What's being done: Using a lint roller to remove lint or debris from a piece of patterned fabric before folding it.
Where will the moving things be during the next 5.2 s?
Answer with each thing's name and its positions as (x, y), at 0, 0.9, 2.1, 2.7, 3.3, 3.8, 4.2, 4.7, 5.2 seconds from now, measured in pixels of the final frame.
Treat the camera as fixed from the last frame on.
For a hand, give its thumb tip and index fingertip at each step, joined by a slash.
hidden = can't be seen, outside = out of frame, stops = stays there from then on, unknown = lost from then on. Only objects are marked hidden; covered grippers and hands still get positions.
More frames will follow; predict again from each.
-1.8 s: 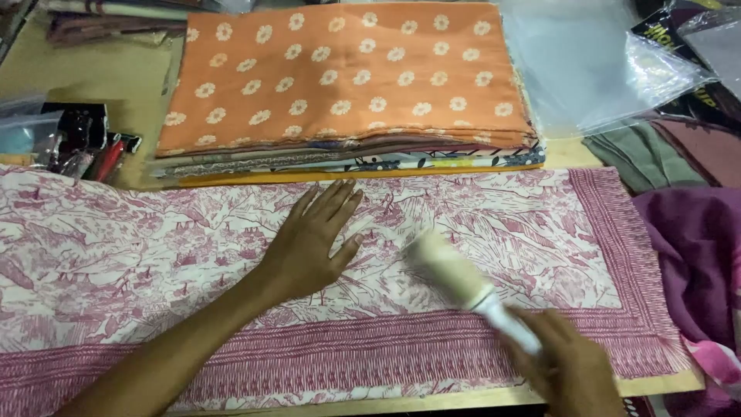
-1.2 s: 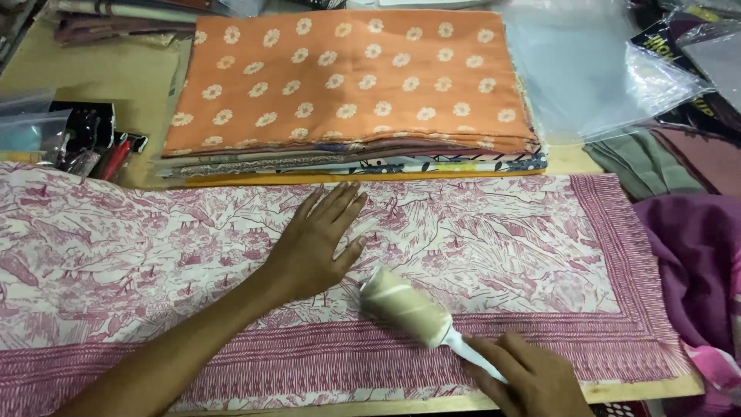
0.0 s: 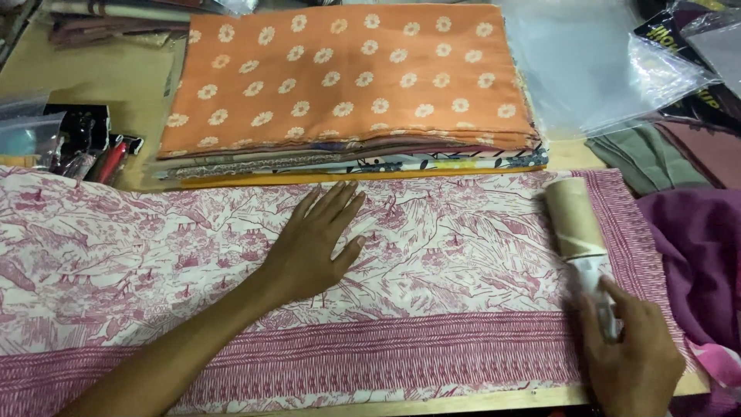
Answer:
lint roller with white handle: (581, 246) (489, 280) (601, 244) (576, 242) (544, 248) (448, 311) (594, 240) (539, 243) (436, 322)
right hand: (582, 299)/(606, 278) (518, 347)/(530, 309) (599, 289)/(621, 274) (579, 291)/(602, 273) (554, 302)/(572, 284) (491, 360)/(489, 326) (594, 288)/(618, 276) (553, 298)/(571, 288) (481, 363)/(482, 330)

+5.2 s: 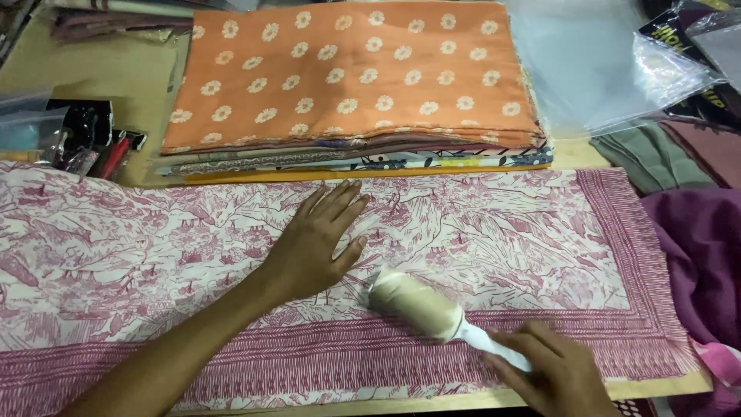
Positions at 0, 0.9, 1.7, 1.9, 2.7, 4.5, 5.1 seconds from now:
lint roller with white handle: (440, 321) (540, 248) (593, 239) (626, 243) (575, 277) (680, 330) (604, 328)
left hand: (366, 242)/(367, 196) (366, 242)/(367, 196) (366, 241)/(367, 198) (366, 241)/(368, 199) (379, 282)/(388, 223) (386, 295)/(395, 238) (382, 296)/(391, 239)
right hand: (485, 361)/(486, 329) (555, 302)/(574, 293) (594, 284)/(614, 287) (623, 292)/(647, 292) (590, 344)/(605, 323) (689, 376)/(714, 375) (630, 403)/(637, 414)

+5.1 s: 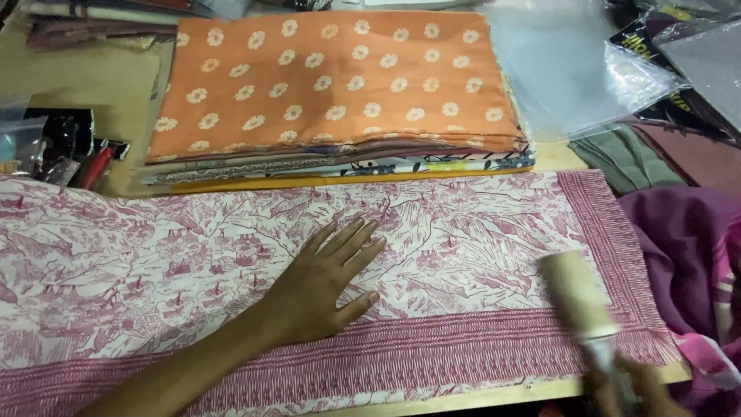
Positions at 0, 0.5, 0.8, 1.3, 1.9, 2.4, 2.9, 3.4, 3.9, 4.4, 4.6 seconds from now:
lint roller with white handle: (589, 322) (505, 350) (633, 304) (505, 310) (642, 260) (583, 232) (488, 263) (601, 214) (620, 217) (487, 272) (617, 225)
left hand: (378, 298)/(385, 241) (382, 297)/(388, 241) (381, 296)/(387, 240) (381, 296)/(387, 241) (379, 297)/(387, 241) (359, 262)/(356, 210) stops
right hand: (616, 394)/(623, 404) (536, 382)/(524, 395) (636, 358)/(645, 356) (525, 357)/(540, 358) (631, 299)/(655, 288) (584, 270)/(600, 267) (512, 308)/(519, 284) (602, 251)/(618, 247) (613, 248)/(631, 250) (509, 320)/(521, 300) (607, 260)/(627, 259)

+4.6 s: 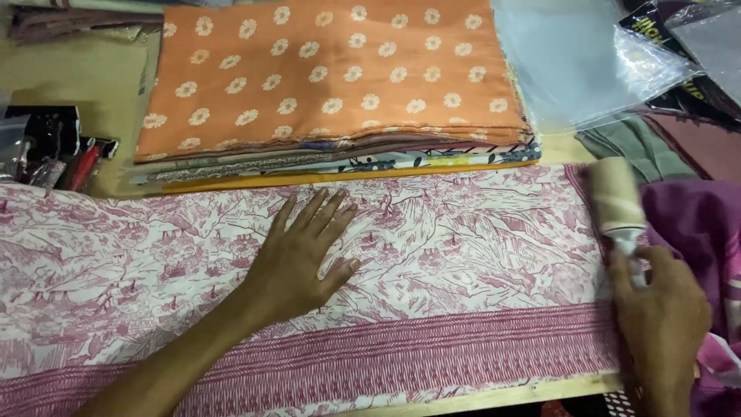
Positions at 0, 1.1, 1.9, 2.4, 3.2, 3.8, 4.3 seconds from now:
lint roller with white handle: (621, 220) (489, 315) (538, 320) (546, 328) (531, 346) (584, 317) (655, 289)
right hand: (611, 256)/(630, 255) (530, 363)/(535, 343) (557, 368)/(569, 353) (583, 384)/(586, 365) (552, 391)/(563, 375) (596, 379)/(610, 353) (642, 333)/(671, 325)

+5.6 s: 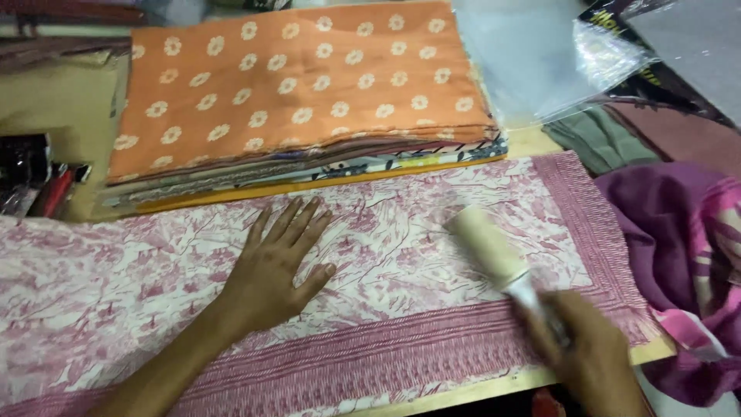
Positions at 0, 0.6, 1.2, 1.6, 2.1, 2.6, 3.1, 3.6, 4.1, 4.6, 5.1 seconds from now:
lint roller with white handle: (504, 272) (532, 291) outside (489, 337) (515, 340) (558, 324) (597, 304) (594, 289) (597, 245) (545, 204) (442, 265)
left hand: (334, 266)/(331, 211) (331, 267)/(329, 210) (332, 266)/(329, 212) (333, 266)/(330, 211) (334, 264)/(331, 209) (336, 263)/(331, 209) (338, 264)/(331, 209) (340, 263)/(333, 207) (338, 263)/(332, 207) (328, 251)/(317, 195) (326, 251)/(317, 195)
right hand: (524, 319)/(533, 299) (544, 343)/(555, 329) outside/(736, 296) (515, 375)/(524, 353) (550, 388)/(553, 358) (577, 370)/(593, 359) (608, 350)/(616, 337) (605, 350)/(617, 320) (593, 285)/(616, 275) (551, 237)/(567, 244) (473, 313)/(483, 286)

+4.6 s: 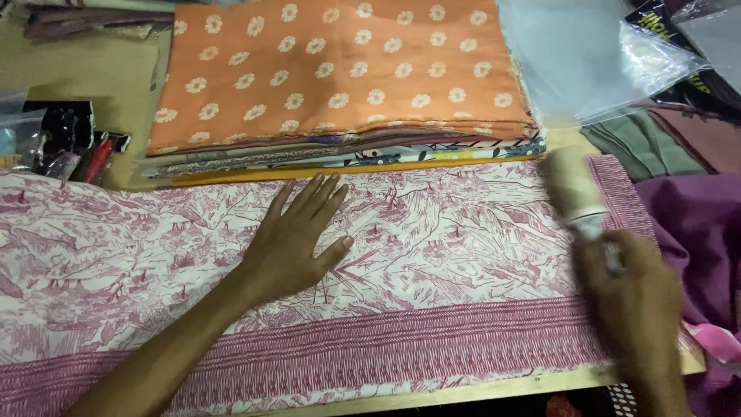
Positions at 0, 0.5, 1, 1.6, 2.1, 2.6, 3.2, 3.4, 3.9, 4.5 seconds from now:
lint roller with white handle: (582, 210) (471, 264) (581, 224) (443, 270) (443, 270) (443, 270) (443, 270) (444, 264) (412, 252) (219, 225)
left hand: (353, 242)/(346, 185) (352, 241)/(346, 185) (353, 240)/(346, 186) (351, 240)/(347, 189) (354, 244)/(349, 196) (186, 243)/(168, 192) (508, 385)/(467, 347) (493, 351)/(467, 316) (410, 312)/(395, 288) (244, 270)/(214, 254)
right hand: (580, 245)/(595, 254) (493, 315)/(505, 290) (584, 264)/(601, 255) (505, 240)/(494, 237) (537, 108)/(544, 127) (530, 116)/(534, 129) stops

